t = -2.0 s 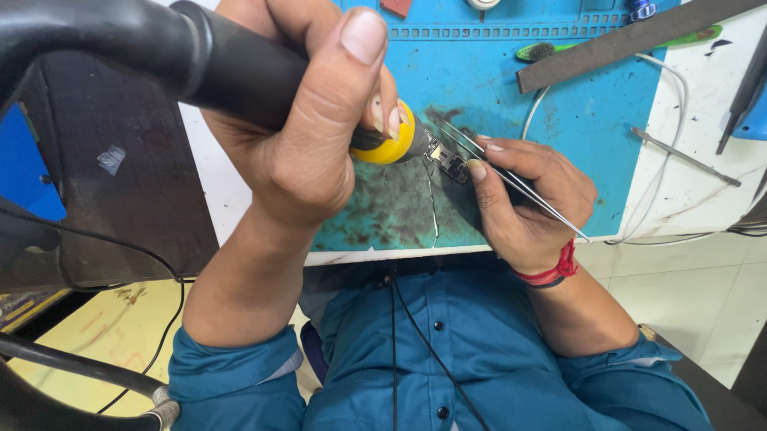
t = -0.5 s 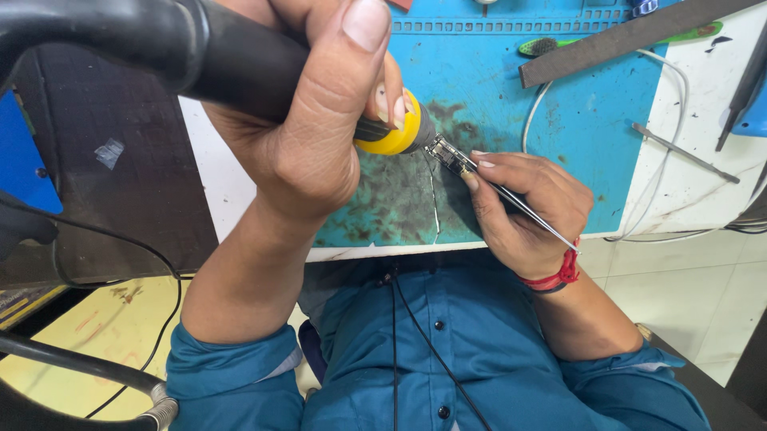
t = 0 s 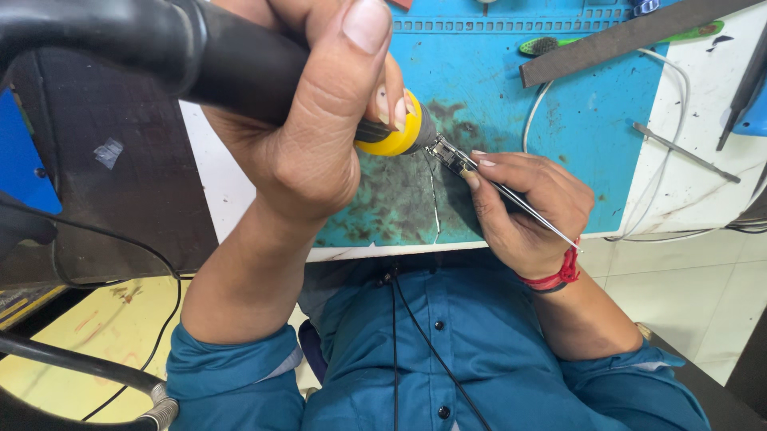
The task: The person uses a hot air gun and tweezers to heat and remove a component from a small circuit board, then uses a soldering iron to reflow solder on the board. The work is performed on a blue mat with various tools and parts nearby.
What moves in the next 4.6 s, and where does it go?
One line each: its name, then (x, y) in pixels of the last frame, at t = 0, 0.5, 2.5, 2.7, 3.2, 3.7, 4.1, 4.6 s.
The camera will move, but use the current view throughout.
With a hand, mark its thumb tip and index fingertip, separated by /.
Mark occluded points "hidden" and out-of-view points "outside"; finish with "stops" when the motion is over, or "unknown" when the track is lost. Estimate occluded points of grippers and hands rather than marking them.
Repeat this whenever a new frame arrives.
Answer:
left hand: (364, 19)/(359, 71) (364, 18)/(356, 78) (364, 24)/(354, 78) (364, 24)/(354, 78) (364, 18)/(356, 78) (379, 29)/(365, 88) (364, 20)/(356, 78) (361, 18)/(353, 76)

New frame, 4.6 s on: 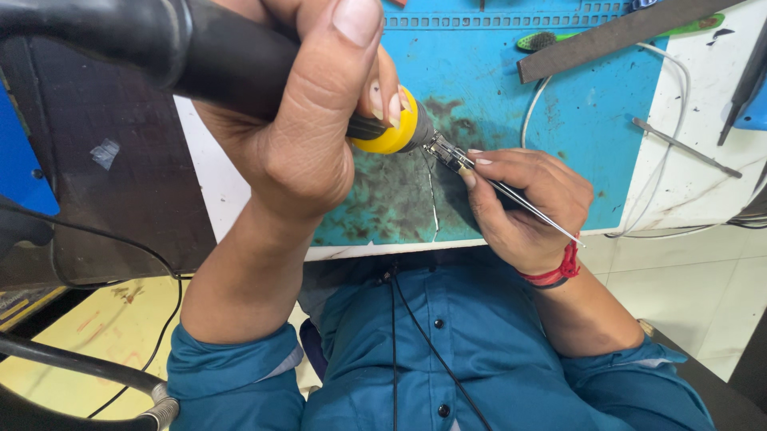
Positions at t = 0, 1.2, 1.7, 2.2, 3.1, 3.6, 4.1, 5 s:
hot air gun with yellow collar: (366, 113) (363, 115) (363, 116) (363, 114) (364, 115) (364, 117) (360, 128) outside
metal tweezers: (511, 194) (509, 193) (509, 193) (509, 192) (507, 193) (507, 194) (515, 186) (538, 200)
left hand: (354, 12)/(347, 72) (352, 15)/(344, 70) (354, 12)/(345, 67) (361, 20)/(348, 75) (361, 16)/(349, 77) (358, 16)/(347, 78) (302, 31)/(321, 68) outside
right hand: (469, 169)/(483, 163) (469, 169)/(482, 161) (470, 170)/(484, 162) (470, 168)/(484, 161) (468, 170)/(479, 162) (468, 170)/(481, 162) (474, 165)/(490, 157) (497, 184)/(511, 169)

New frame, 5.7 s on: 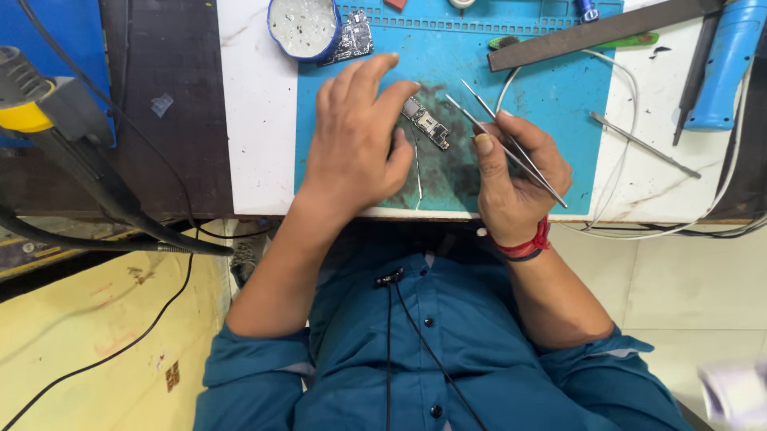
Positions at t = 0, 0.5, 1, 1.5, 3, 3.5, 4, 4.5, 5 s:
metal tweezers: (509, 146) (495, 150) (555, 141) (606, 68) (501, 194) (492, 198) (505, 188) (498, 172) (508, 166)
narrow phone circuit board: (421, 120) (396, 117) (412, 125) stops
folded purple banknotes: hidden (552, 58) (552, 58) (560, 51) (358, 253) (345, 239) hidden hidden hidden
left hand: (398, 134)/(405, 85) (415, 150)/(382, 140) (400, 171)/(383, 168) (425, 230)/(414, 227) (342, 241)/(345, 236) (291, 237)/(342, 205) (233, 252)/(306, 202) (405, 276)/(411, 258) (425, 153)/(393, 54)
right hand: (483, 137)/(503, 115) (468, 142)/(483, 120) (513, 114)/(541, 89) (562, 94)/(595, 46) (457, 236)/(487, 212) (450, 235)/(476, 216) (464, 223)/(489, 207) (498, 197)/(508, 157) (487, 151)/(491, 130)

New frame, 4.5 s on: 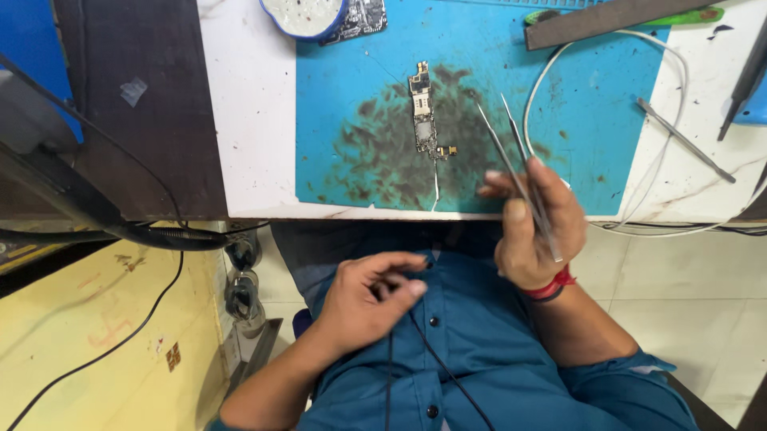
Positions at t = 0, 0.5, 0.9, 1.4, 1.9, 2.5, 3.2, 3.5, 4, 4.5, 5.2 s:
metal tweezers: (524, 177) (534, 171) (513, 166) (512, 166) (513, 165) (512, 164) (513, 164) (524, 167) (528, 161) (527, 162) (496, 151)
narrow phone circuit board: (423, 113) (424, 116) (427, 130) (435, 144) stops
round blue tub of flux paste: (304, 12) (304, 12) (304, 12) (304, 12) (304, 12) (304, 12) (304, 12) (304, 12) (315, 14) (390, 114) (409, 124)
left hand: (411, 281)/(417, 260) (442, 150)/(416, 35) (439, 174)/(427, 99) (459, 186)/(420, 132) (459, 181)/(420, 129) (457, 178)/(420, 131) (442, 169)/(414, 118) (362, 72)/(263, 6) (359, 50)/outside (418, 150)/(360, 80) (427, 157)/(379, 84)
right hand: (521, 205)/(537, 162) (511, 152)/(519, 129) (486, 159)/(495, 131) (483, 154)/(490, 136) (484, 152)/(489, 136) (482, 152)/(489, 135) (490, 155)/(504, 137) (497, 158)/(512, 137) (498, 155)/(519, 130) (500, 159)/(515, 136) (471, 148)/(485, 128)

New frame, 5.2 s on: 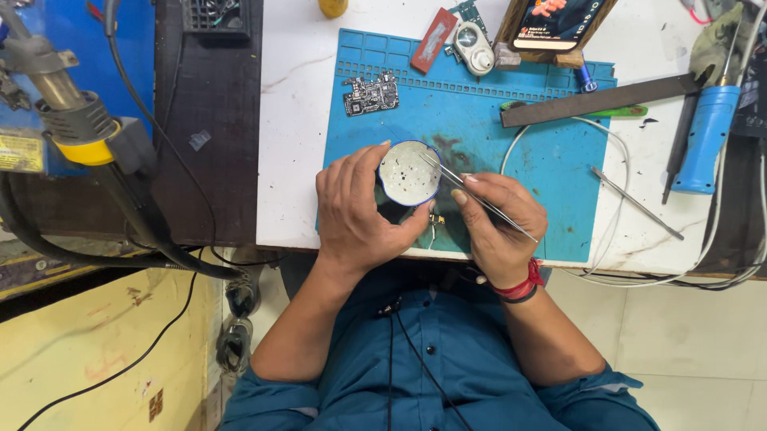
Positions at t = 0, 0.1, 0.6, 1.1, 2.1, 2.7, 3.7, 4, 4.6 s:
metal tweezers: (479, 198) (478, 196) (480, 198) (510, 211) (497, 213) (499, 211) (373, 186) (362, 174) (364, 178)
round blue tub of flux paste: (409, 176) (409, 177) (410, 178) (346, 124) (338, 121) stops
left hand: (423, 201)/(386, 143) (423, 202)/(386, 144) (425, 204)/(386, 146) (371, 151)/(314, 101) (427, 208)/(419, 186) (426, 210)/(420, 186) (404, 186)/(394, 169) (405, 183)/(393, 164) (406, 182)/(395, 173)
right hand: (459, 195)/(469, 179) (458, 196)/(468, 179) (460, 197)/(470, 182) (488, 205)/(496, 193) (474, 207)/(481, 196) (478, 207)/(487, 191) (527, 244)/(542, 229) unknown

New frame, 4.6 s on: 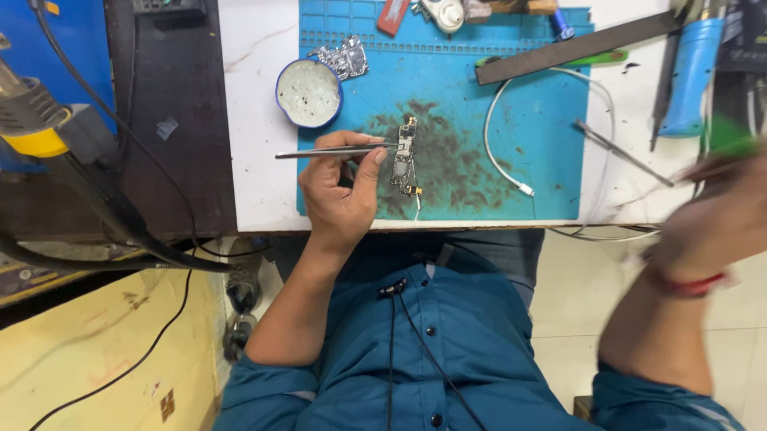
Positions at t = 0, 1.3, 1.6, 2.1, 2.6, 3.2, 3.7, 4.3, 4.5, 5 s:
green soldering iron: (725, 156) (483, 187) (483, 187) (482, 186) (481, 186) (484, 183) (478, 197) (478, 196) (478, 196) (479, 189)
right hand: (763, 153)/(761, 158) (469, 178)/(480, 175) (468, 178)/(480, 177) (469, 177)/(480, 176) (468, 176)/(478, 175) (473, 174)/(479, 170) (460, 189)/(469, 187) (459, 188)/(467, 184) (462, 188)/(469, 186) (463, 181)/(474, 178)

